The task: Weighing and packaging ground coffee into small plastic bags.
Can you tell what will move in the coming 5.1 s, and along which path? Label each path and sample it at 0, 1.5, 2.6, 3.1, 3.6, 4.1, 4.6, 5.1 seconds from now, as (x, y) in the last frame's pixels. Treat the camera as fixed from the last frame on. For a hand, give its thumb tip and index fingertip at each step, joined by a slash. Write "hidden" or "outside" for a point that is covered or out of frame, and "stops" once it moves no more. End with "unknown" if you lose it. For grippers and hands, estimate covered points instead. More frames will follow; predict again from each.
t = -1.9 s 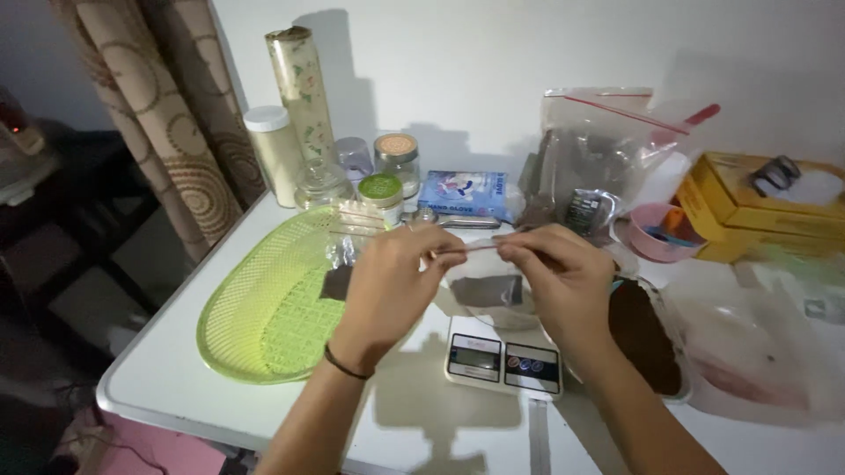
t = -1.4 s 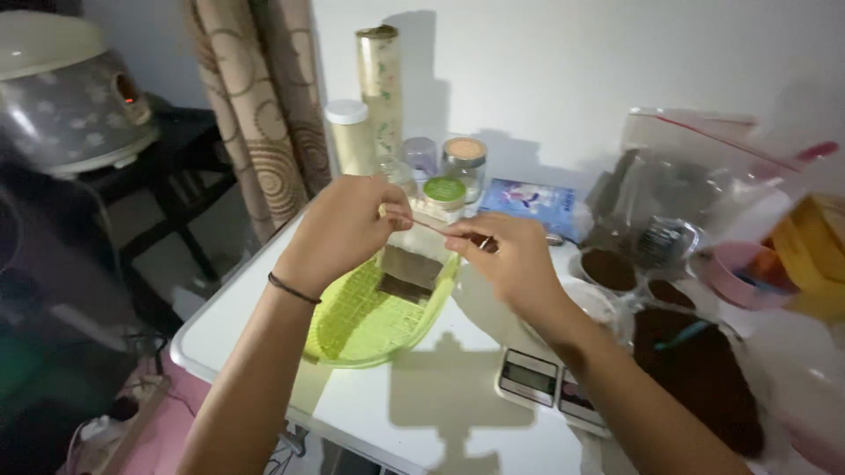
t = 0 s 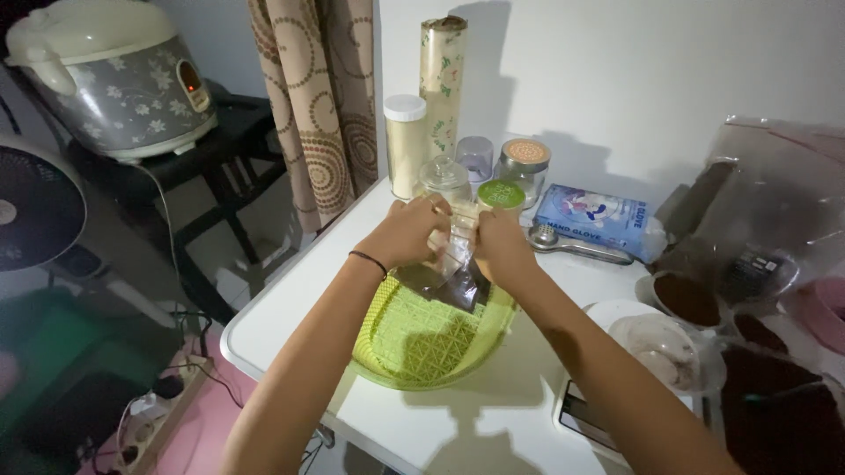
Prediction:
small zip bag of ground coffee: (429, 261) (425, 253) (431, 262) (430, 265) (429, 259) (431, 288) (691, 388) (691, 388)
small zip bag of ground coffee: (463, 270) (463, 270) (463, 270) (463, 270) (469, 262) (457, 273) (811, 421) (811, 421)
teal plastic spoon: (782, 392) (782, 392) (782, 392) (782, 392) (782, 392) (782, 392) (782, 392) (775, 374)
left hand: (439, 261)/(447, 235) (406, 247)/(420, 230) (419, 236)/(427, 217) (414, 228)/(422, 215) (407, 222)/(416, 214) (458, 225)/(446, 205) (591, 316)/(577, 278) (624, 339)/(626, 324)
right hand: (479, 239)/(481, 237) (463, 219)/(463, 214) (498, 229)/(487, 224) (499, 229)/(484, 227) (495, 238)/(484, 232) (486, 231)/(491, 216) (692, 304)/(697, 272) (767, 353)/(767, 350)

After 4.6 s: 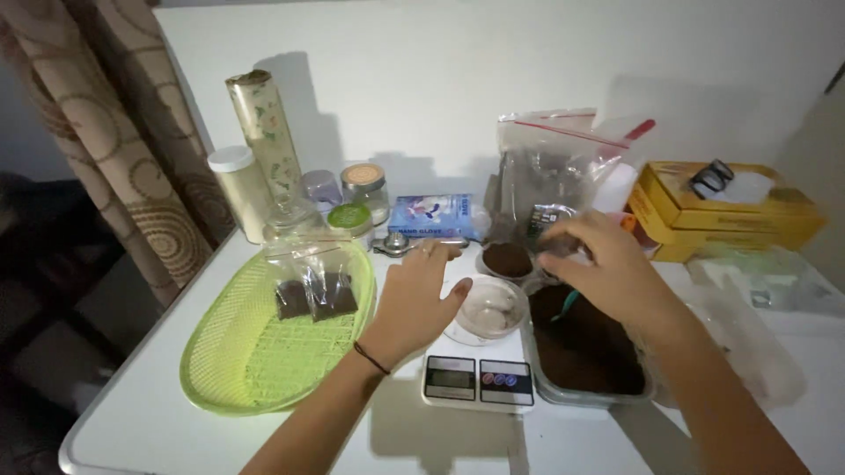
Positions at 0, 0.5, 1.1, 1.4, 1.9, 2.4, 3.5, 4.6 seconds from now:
teal plastic spoon: (568, 303) (625, 319) (668, 315) (658, 308) (654, 304) (676, 329) (722, 334) (672, 362)
left hand: (467, 284)/(457, 255) (499, 302)/(502, 290) (499, 303)/(507, 299) (492, 296)/(502, 301) (499, 296)/(509, 304) (501, 299)/(512, 306) (506, 305)/(509, 305) (505, 305)/(510, 308)
right hand: (539, 265)/(544, 239) (614, 301)/(618, 300) (697, 301)/(689, 313) (700, 299)/(691, 298) (670, 306)/(678, 303) (692, 317)/(684, 314) (786, 306)/(777, 305) (705, 332)/(691, 335)

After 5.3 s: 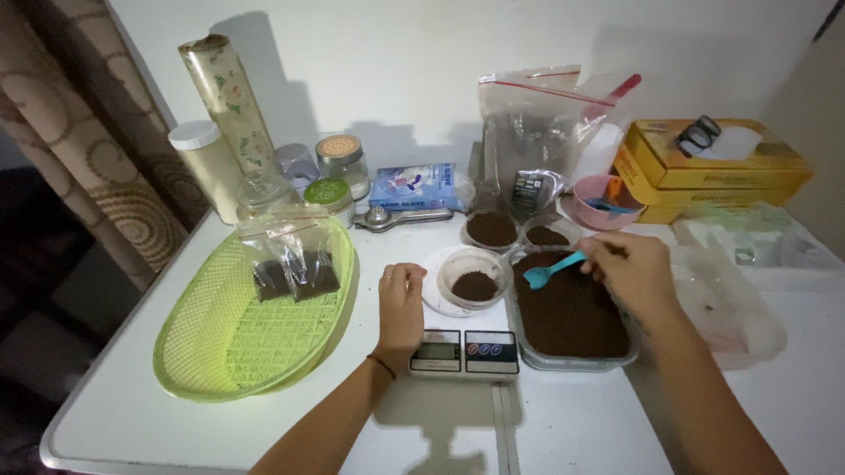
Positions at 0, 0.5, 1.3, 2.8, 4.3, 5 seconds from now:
teal plastic spoon: (554, 268) (554, 260) (585, 256) (570, 263) (496, 277) (500, 261)
left hand: (417, 272)/(426, 277) (417, 273)/(427, 280) (398, 268)/(410, 273) stops
right hand: (588, 248)/(584, 250) (587, 245)/(585, 241) (616, 242)/(610, 249) (600, 248)/(592, 253) (510, 269)/(518, 266) (522, 260)/(529, 258)

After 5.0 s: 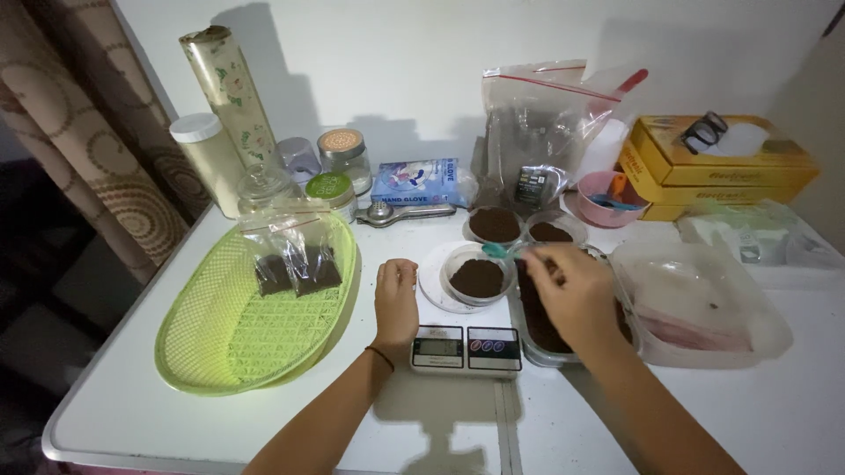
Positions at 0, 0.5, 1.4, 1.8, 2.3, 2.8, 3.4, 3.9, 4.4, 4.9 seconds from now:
teal plastic spoon: (504, 255) (566, 267) (565, 274) (592, 256) (547, 249) (499, 261) (565, 232) (505, 266) (493, 267) (478, 284)
left hand: (405, 263)/(417, 270) (406, 263)/(419, 270) (407, 266)/(418, 271) (407, 265)/(417, 270) (406, 265)/(418, 270) (407, 264)/(419, 270) (408, 264)/(419, 272) (411, 267)/(422, 271) (433, 264)/(416, 246) (484, 315)/(439, 251)
right hand: (527, 253)/(534, 252) (590, 247)/(588, 249) (587, 261)/(586, 261) (620, 245)/(617, 251) (581, 243)/(576, 244) (535, 252)/(531, 242) (603, 230)/(609, 227) (518, 267)/(519, 265) (517, 266)/(512, 264) (511, 273)/(504, 277)

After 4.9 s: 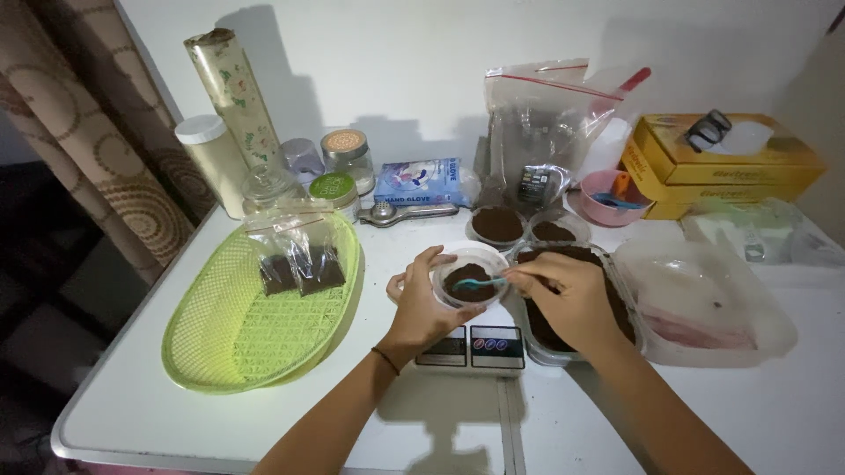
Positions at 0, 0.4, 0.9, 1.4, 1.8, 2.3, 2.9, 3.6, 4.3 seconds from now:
teal plastic spoon: (479, 282) (492, 275) (488, 270) (476, 285) (507, 259) (521, 241) (490, 275) (491, 281) (550, 233)
left hand: (486, 313)/(441, 249) (487, 314)/(445, 250) (483, 307)/(445, 255) (486, 312)/(446, 257) (486, 319)/(441, 249) (434, 277)/(428, 241) (462, 298)/(429, 244) (463, 299)/(429, 244) (484, 300)/(429, 230)
right hand: (512, 271)/(505, 275) (519, 263)/(517, 260) (510, 277)/(507, 272) (509, 273)/(508, 267) (549, 257)/(542, 247) (560, 244)/(564, 234) (517, 266)/(518, 258) (522, 268)/(515, 266) (593, 232)/(590, 234)

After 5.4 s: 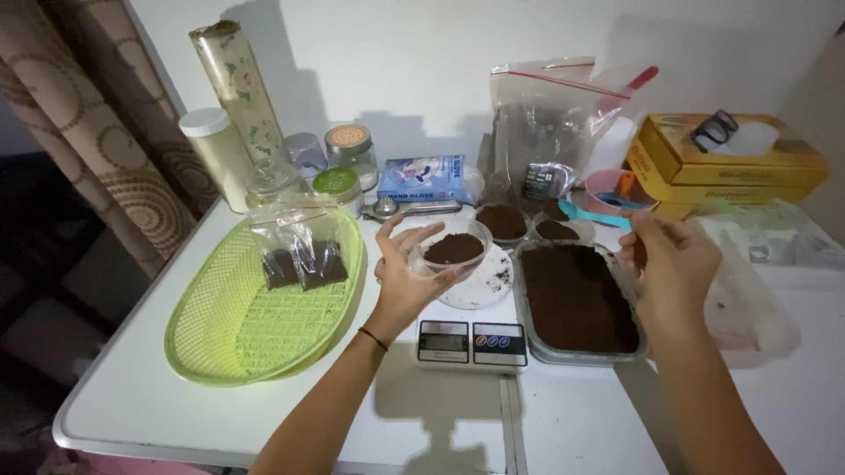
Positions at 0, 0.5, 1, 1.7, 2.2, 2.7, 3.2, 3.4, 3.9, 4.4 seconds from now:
teal plastic spoon: (591, 216) (595, 218) (596, 221) (596, 220) (526, 245) (512, 250) (508, 251) (503, 255) (505, 253) (508, 247)
small clear plastic cup: (452, 251) (469, 269) stops
left hand: (465, 276)/(413, 216) (480, 300)/(426, 229) (476, 308)/(434, 233) (462, 300)/(408, 221) (430, 262)/(400, 227) (426, 260)/(401, 228) (427, 258)/(407, 230) (430, 257)/(409, 230) stops
right hand: (642, 217)/(638, 221) (650, 217)/(647, 222) (648, 216)/(643, 224) (648, 218)/(641, 224) (562, 239)/(559, 235) (554, 247)/(548, 242) (547, 248)/(544, 244) (538, 250)/(536, 245) (543, 246)/(539, 239) (552, 242)/(547, 240)

